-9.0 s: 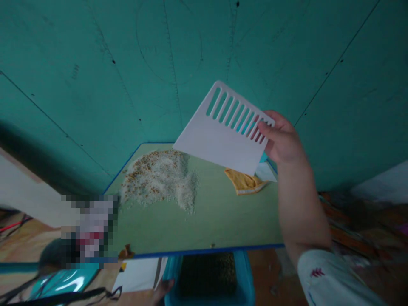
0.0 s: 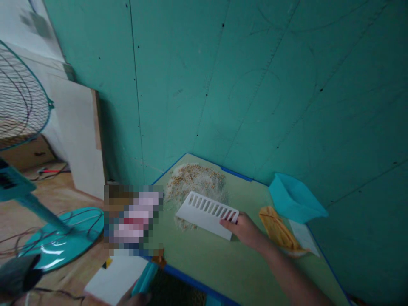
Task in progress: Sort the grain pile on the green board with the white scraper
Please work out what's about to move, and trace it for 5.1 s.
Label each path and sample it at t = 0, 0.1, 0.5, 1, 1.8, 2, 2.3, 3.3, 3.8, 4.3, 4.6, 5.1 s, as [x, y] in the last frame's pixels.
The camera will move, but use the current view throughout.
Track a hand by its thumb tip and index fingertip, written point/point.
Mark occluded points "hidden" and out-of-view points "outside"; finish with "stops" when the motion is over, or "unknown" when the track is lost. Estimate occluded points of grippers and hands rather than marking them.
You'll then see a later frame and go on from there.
white slotted plastic scraper: [208, 215] [208, 216] [208, 227] [212, 244] [216, 259] [218, 242] [206, 249] [219, 275] [227, 219] [221, 221] [217, 220] [215, 226]
blue tub of green beans: hidden [178, 291] [178, 296] [177, 305] outside outside outside [175, 304] outside outside stops
right hand: [221, 221]/[216, 221] [221, 223]/[217, 222] [222, 234]/[216, 231] [228, 252]/[224, 250] [234, 268]/[234, 272] [233, 254]/[232, 259] [222, 256]/[225, 262] [237, 283]/[234, 287] [239, 229]/[236, 228] [234, 228]/[231, 228] [231, 227]/[228, 227] [230, 232]/[227, 233]

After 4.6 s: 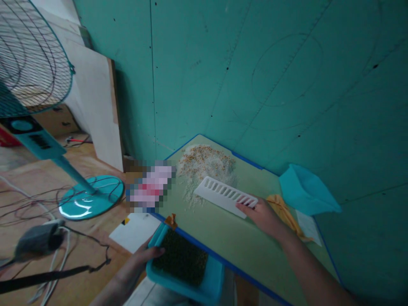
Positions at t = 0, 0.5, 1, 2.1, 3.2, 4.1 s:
white slotted plastic scraper: [225, 196] [223, 201] [222, 206] [228, 219] [235, 232] [194, 215]
left hand: [164, 246]/[172, 228] [163, 247]/[172, 232] [163, 247]/[172, 228] [164, 246]/[173, 227] [168, 243]/[177, 236] [165, 236]/[169, 235]
right hand: [238, 205]/[235, 204] [236, 209]/[233, 209] [237, 215]/[235, 216] [241, 224]/[244, 230] [248, 250]/[243, 251] [216, 233]/[204, 216]

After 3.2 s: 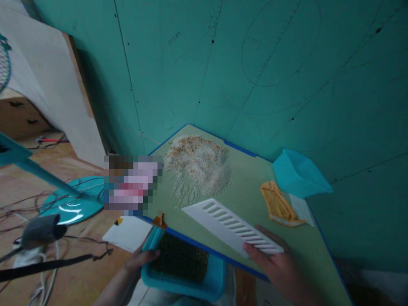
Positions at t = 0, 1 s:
white slotted plastic scraper: [229, 227] [184, 213]
left hand: [158, 246]/[168, 236] [157, 236]/[161, 235]
right hand: [244, 244]/[239, 246] [210, 230]/[195, 213]

